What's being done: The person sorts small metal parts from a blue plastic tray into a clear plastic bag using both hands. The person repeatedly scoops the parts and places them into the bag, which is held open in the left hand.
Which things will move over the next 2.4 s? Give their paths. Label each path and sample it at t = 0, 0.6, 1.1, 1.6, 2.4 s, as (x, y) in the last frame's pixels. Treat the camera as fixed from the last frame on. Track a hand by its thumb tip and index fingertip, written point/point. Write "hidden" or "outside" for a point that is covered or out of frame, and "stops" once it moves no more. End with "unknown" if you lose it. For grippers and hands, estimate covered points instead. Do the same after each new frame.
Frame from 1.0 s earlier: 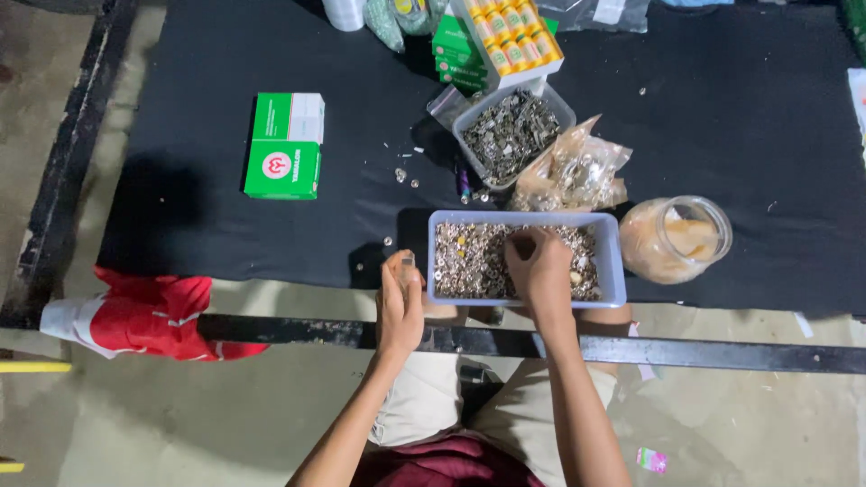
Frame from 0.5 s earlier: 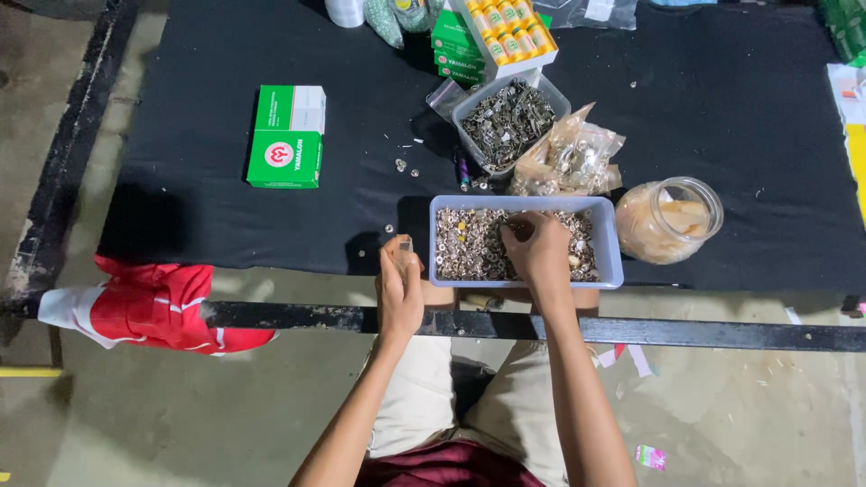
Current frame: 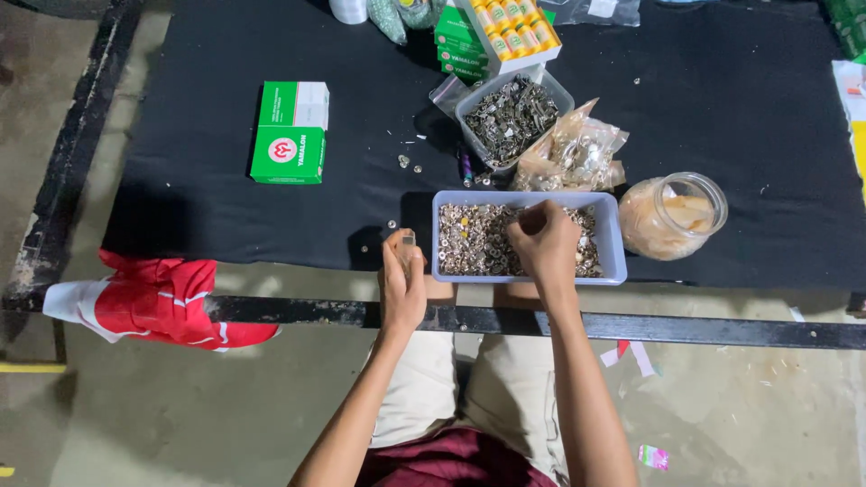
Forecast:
small clear plastic bag: (405, 249) (412, 252) (413, 252) (417, 257) (498, 203)
small silver metal part: hidden hidden (524, 212) (525, 209) (549, 175)
left hand: (413, 253)/(406, 234) (411, 254)/(417, 253) (412, 253)/(420, 267) (415, 263)/(421, 263) (521, 214)/(510, 198)
right hand: (515, 226)/(523, 215) (513, 220)/(518, 212) (526, 219)/(525, 207) (524, 215)/(520, 209) (544, 183)/(546, 172)

